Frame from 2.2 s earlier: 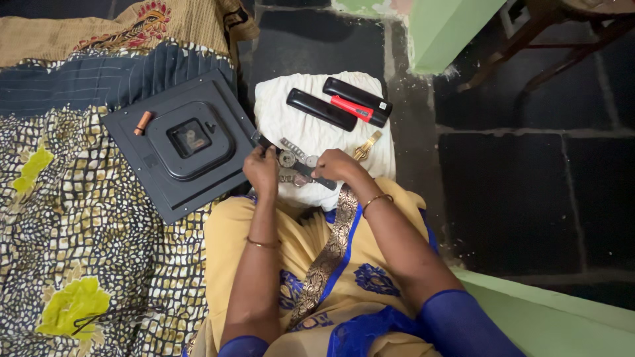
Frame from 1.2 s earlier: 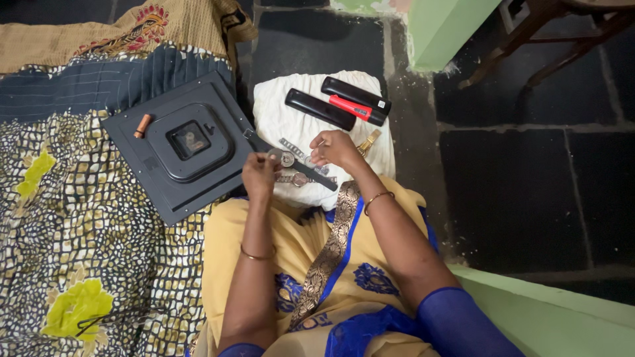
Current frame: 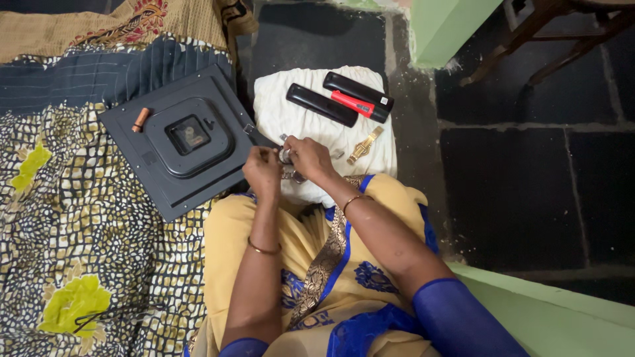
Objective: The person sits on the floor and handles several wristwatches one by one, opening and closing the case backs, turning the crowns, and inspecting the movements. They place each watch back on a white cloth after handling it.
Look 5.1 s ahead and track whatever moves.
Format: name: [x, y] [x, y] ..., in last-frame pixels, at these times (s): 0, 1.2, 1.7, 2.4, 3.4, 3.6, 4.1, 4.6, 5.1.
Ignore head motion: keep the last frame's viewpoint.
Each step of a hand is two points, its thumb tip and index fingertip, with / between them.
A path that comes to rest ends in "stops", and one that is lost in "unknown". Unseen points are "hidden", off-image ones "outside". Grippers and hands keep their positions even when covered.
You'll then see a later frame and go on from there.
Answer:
black strap wristwatch: [286, 156] [281, 154] [271, 156] stops
gold metal wristwatch: [364, 147] [364, 147] [364, 147] [362, 154] [307, 136] [297, 139] [297, 146] stops
left hand: [273, 147]/[270, 152] [269, 149]/[271, 151] [274, 147]/[274, 150] [276, 145]/[277, 147] [305, 149]/[311, 139] [299, 146]/[306, 137] [293, 149]/[303, 142] [290, 148]/[301, 142] [302, 157]/[306, 141]
right hand: [292, 153]/[289, 146] [302, 153]/[293, 148] [351, 137]/[349, 125] [365, 158]/[359, 148] [312, 140]/[313, 131] [299, 140]/[301, 132] [309, 139]/[304, 135] [304, 154]/[305, 138] [307, 138]/[307, 142]

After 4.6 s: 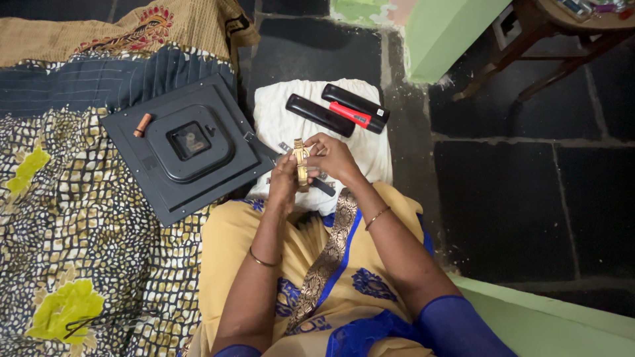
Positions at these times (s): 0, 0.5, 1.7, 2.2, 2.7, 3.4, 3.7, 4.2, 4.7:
small metal pin tool: hidden hidden hidden hidden [318, 150] [306, 148] [304, 149] hidden hidden
left hand: [292, 157]/[302, 151] [304, 166]/[308, 151] [299, 161]/[299, 147] [302, 160]/[304, 150] [301, 159]/[302, 151] [294, 157]/[300, 151] stops
right hand: [306, 163]/[306, 148] [308, 147]/[309, 151] [343, 159]/[340, 160] [340, 164]/[337, 162] [323, 148]/[321, 146] [310, 148]/[308, 146] [309, 150]/[307, 147] [311, 152]/[303, 148] [312, 154]/[302, 151]

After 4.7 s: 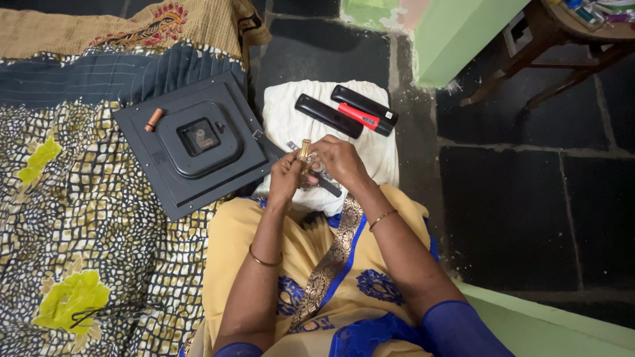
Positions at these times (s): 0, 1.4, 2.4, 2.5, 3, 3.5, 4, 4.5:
gold metal wristwatch: [305, 155] [303, 152] [299, 151] [299, 149] [298, 150] [298, 151] [295, 150] [292, 149]
left hand: [301, 156]/[312, 151] [300, 155]/[306, 148] [298, 154]/[299, 146] [297, 153]/[298, 145] [299, 154]/[298, 146] [300, 153]/[305, 150] [295, 152]/[301, 147] [292, 153]/[298, 146]
right hand: [319, 153]/[310, 150] [315, 150]/[313, 146] [316, 147]/[313, 143] [316, 147]/[313, 142] [311, 150]/[308, 147] [309, 149]/[308, 146] [307, 149]/[306, 148] [303, 151]/[302, 149]

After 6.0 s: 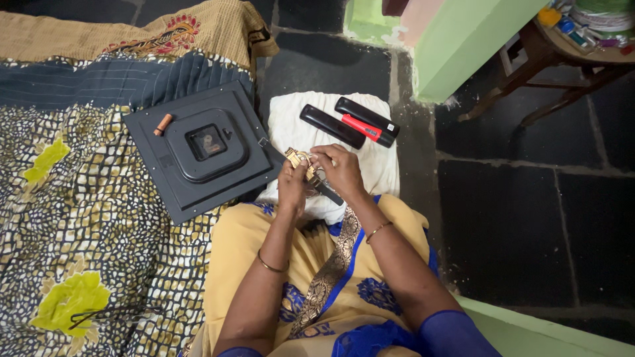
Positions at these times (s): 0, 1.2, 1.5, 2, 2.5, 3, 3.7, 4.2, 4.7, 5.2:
left hand: [303, 162]/[305, 156] [305, 160]/[309, 159] [303, 157]/[310, 167] [301, 157]/[308, 166] [301, 158]/[308, 169] [299, 159]/[305, 165] stops
right hand: [317, 154]/[313, 150] [321, 160]/[319, 155] [316, 164]/[313, 160] [316, 164]/[310, 161] [318, 163]/[309, 161] [320, 164]/[311, 161] [314, 168]/[310, 162] stops

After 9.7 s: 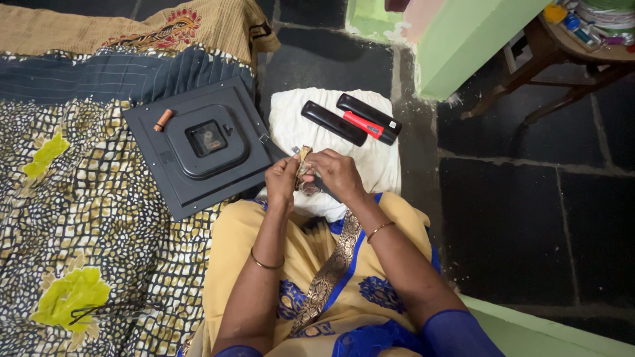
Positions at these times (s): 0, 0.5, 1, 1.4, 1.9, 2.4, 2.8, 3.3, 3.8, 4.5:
left hand: [296, 156]/[303, 162] [297, 158]/[304, 161] [297, 157]/[304, 160] [297, 156]/[304, 159] [297, 158]/[305, 160] [296, 158]/[304, 159] [295, 157]/[303, 158] [294, 155]/[302, 160] [292, 153]/[300, 156] [299, 157]/[303, 148]
right hand: [313, 163]/[310, 158] [316, 162]/[310, 157] [313, 165]/[310, 158] [314, 164]/[309, 158] [315, 163]/[309, 158] [314, 164]/[310, 158] [313, 165]/[308, 159] [314, 164]/[307, 156] [317, 155]/[312, 151] [321, 154]/[316, 146]

